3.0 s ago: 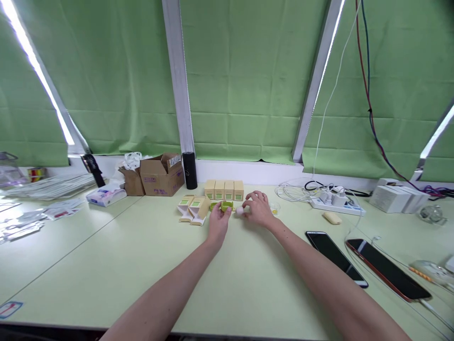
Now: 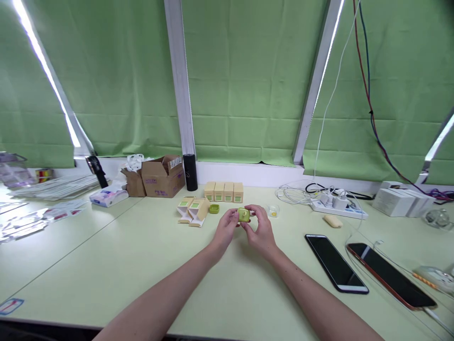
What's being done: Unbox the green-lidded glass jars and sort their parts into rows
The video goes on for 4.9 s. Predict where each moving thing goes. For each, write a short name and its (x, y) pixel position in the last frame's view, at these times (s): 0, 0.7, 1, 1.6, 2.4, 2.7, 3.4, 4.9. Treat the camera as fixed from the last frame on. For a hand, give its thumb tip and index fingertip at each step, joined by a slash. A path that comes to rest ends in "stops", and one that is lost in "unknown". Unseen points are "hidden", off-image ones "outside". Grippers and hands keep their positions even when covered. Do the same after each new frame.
left hand: (240, 211)/(243, 212) (240, 217)/(241, 211) (238, 217)/(240, 214) (238, 217)/(239, 218) (239, 221)/(238, 208) (243, 226)/(243, 210) (241, 223)/(245, 212) (241, 222)/(246, 211)
right hand: (244, 222)/(245, 209) (245, 222)/(245, 209) (244, 222)/(245, 209) (244, 225)/(243, 211) (246, 222)/(247, 204) (248, 225)/(245, 206) (249, 220)/(242, 219) (250, 217)/(246, 222)

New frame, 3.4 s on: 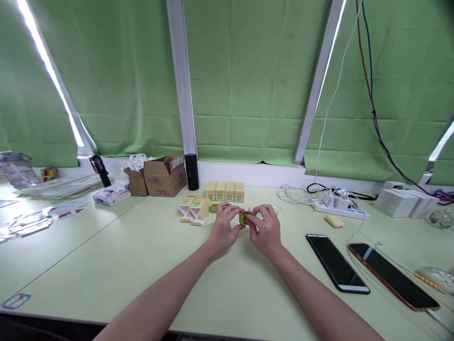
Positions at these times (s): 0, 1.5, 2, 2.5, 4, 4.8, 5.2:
green plastic jar lid: (245, 218) (245, 218) (244, 217) (241, 215) (222, 206) (226, 207) (226, 207)
left hand: (242, 223)/(246, 211) (242, 221)/(247, 211) (242, 222)/(246, 210) (237, 220)/(241, 209) (222, 198)/(222, 202) (229, 207)/(226, 213) (226, 209)/(226, 212)
right hand: (251, 219)/(243, 218) (252, 217)/(247, 222) (251, 217)/(247, 223) (249, 218)/(245, 223) (252, 228)/(248, 229) stops

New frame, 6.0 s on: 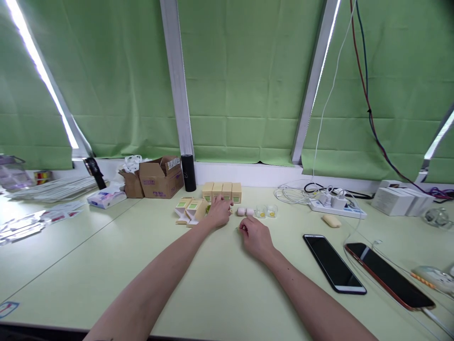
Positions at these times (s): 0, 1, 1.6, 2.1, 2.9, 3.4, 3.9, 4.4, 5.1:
small tan carton with green label: (227, 190) (227, 190) (227, 190) (227, 190) (227, 190) (231, 189) (234, 191) (241, 191) (237, 229)
left hand: (230, 212)/(233, 207) (219, 214)/(223, 205) (219, 214)/(224, 203) (209, 213)/(217, 201) (218, 198)/(224, 189) (231, 198)/(235, 189) (234, 198)/(238, 192) (238, 192)/(238, 184) (225, 234)/(231, 214)
right hand: (246, 230)/(242, 231) (236, 212)/(232, 212) (241, 208)/(237, 205) (243, 214)/(237, 213) (242, 237)/(237, 234) (242, 238)/(237, 235) (242, 238)/(236, 234) (250, 230)/(244, 227) (250, 239)/(250, 235)

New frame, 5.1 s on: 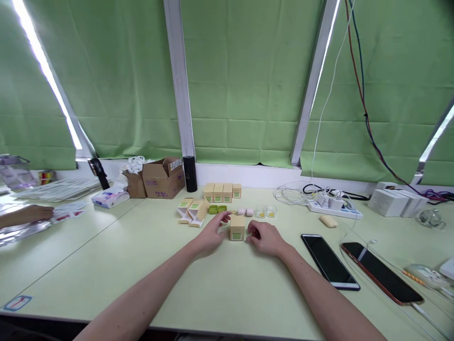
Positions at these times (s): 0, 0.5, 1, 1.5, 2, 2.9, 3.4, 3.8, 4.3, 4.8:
left hand: (227, 233)/(232, 214) (224, 232)/(233, 220) (222, 230)/(227, 225) (224, 230)/(229, 219) (232, 234)/(230, 215) (233, 229)/(235, 219) (233, 227)/(238, 222) (233, 231)/(237, 220) (233, 234)/(237, 224) (235, 234)/(238, 213)
right hand: (251, 238)/(251, 234) (247, 237)/(250, 239) (250, 231)/(251, 235) (253, 228)/(246, 225) (255, 224)/(250, 222) (245, 227)/(244, 213) (243, 231)/(242, 215) (245, 228)/(243, 216) (252, 219)/(251, 208) (256, 223)/(246, 213)

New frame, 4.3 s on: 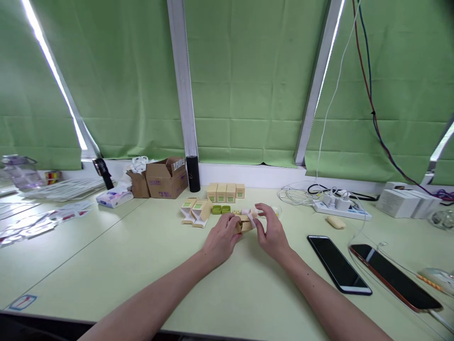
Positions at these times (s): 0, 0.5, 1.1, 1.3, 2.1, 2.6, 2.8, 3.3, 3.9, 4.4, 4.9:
small tan carton with green label: (244, 223) (244, 224) (241, 225) (241, 224) (240, 227) (239, 224) (237, 218) (227, 208) (227, 208) (239, 212) (244, 213)
glass jar with green lid: hidden (240, 225) (243, 225) (242, 224) (246, 225) (249, 221) (256, 221) (251, 227) (248, 236) stops
left hand: (238, 235)/(241, 224) (239, 235)/(242, 213) (238, 235)/(241, 212) (236, 234)/(239, 212) (237, 236)/(244, 215) (234, 233)/(240, 211) (231, 228)/(235, 206) (226, 210)/(219, 197) (221, 210)/(225, 205) (233, 208)/(236, 204) (237, 208)/(237, 206)
right hand: (257, 219)/(255, 208) (261, 223)/(250, 213) (254, 230)/(246, 221) (252, 233)/(245, 224) (250, 226)/(250, 230) (255, 214)/(257, 219) (261, 210)/(262, 216) (255, 217)/(256, 222) (251, 228)/(248, 230) (249, 218)/(246, 213) (250, 217)/(247, 214)

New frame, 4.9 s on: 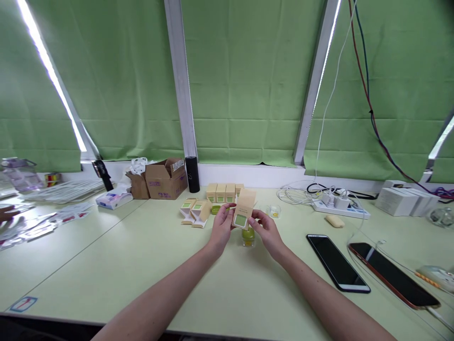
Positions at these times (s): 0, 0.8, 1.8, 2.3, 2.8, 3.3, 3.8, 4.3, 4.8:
left hand: (236, 208)/(236, 207) (243, 223)/(240, 211) (243, 225)/(239, 212) (243, 233)/(240, 213) (245, 225)/(240, 214) (240, 221)/(241, 215) (249, 227)/(239, 213) (239, 216)/(237, 213) (244, 219)/(243, 221)

